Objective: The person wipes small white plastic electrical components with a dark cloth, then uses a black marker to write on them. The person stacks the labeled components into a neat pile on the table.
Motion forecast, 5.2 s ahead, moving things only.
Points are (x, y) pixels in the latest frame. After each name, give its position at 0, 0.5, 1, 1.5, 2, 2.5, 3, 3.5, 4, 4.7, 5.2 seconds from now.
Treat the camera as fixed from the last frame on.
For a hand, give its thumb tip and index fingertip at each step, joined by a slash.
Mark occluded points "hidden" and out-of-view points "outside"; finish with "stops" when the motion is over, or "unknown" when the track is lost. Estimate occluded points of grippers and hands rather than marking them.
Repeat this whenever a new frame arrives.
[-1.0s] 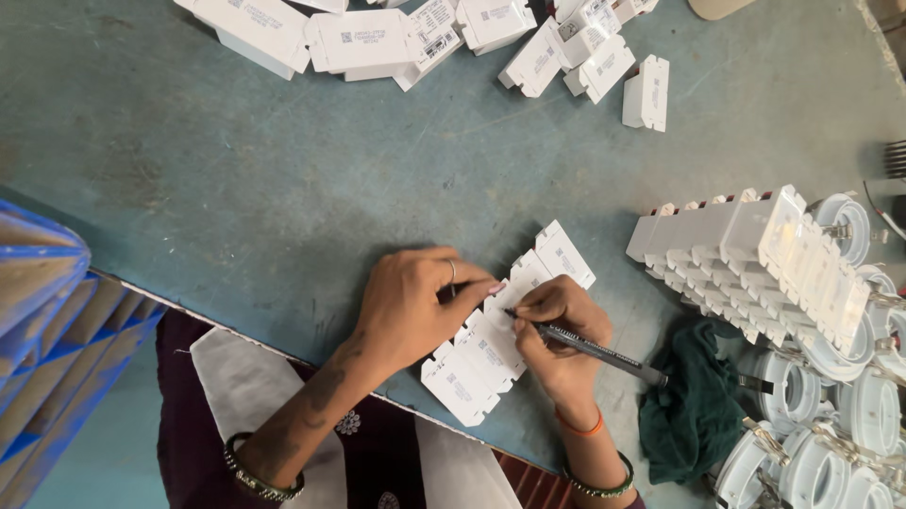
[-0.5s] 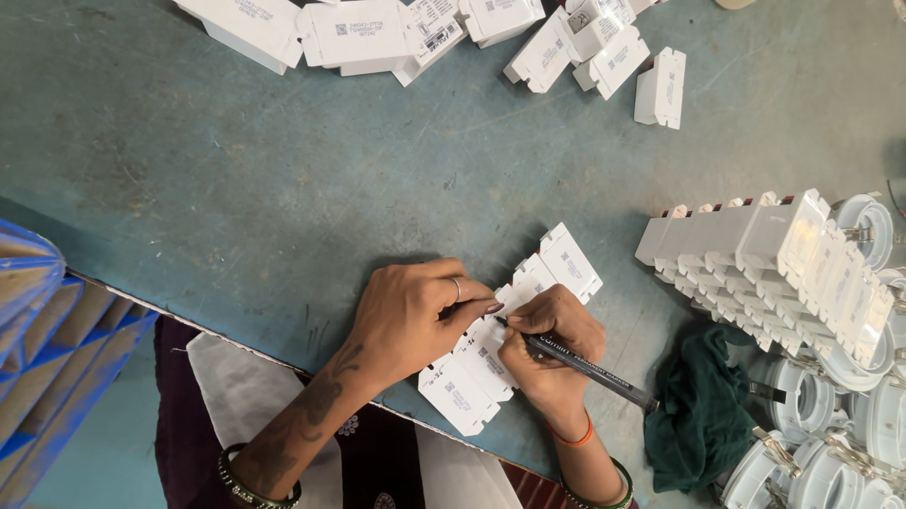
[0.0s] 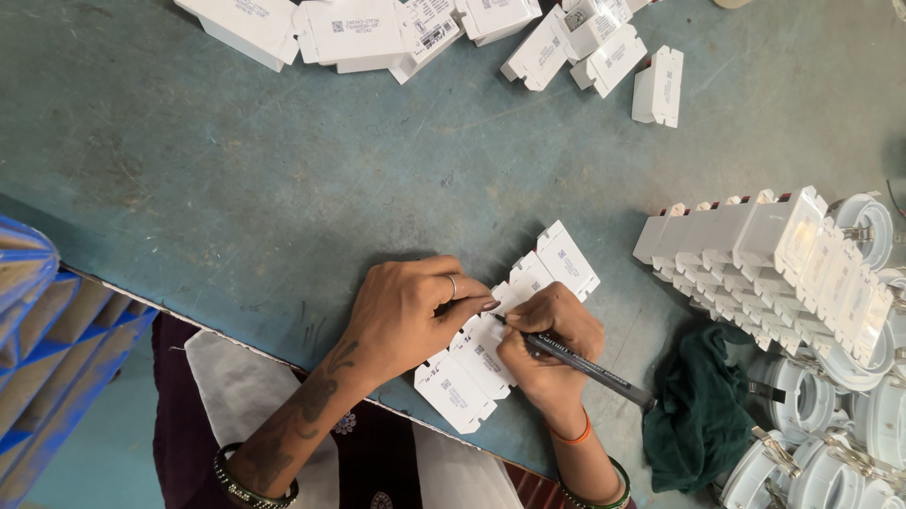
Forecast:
black marker pen: (576, 362) (575, 362) (576, 359) (576, 358) (576, 356) (576, 355) (619, 332) (599, 325) stops
left hand: (487, 303)/(483, 299) (485, 303)/(482, 298) (485, 301)/(480, 297) (484, 300)/(483, 297) (484, 301)/(482, 296) (484, 301)/(482, 295) (497, 262)/(488, 256) (513, 266)/(506, 263) stops
right hand: (512, 326)/(528, 331) (514, 326)/(528, 331) (514, 320)/(530, 327) (515, 319)/(531, 326) (517, 316)/(531, 322) (516, 315)/(533, 324) (554, 302)/(567, 309) (537, 294)/(553, 301) stops

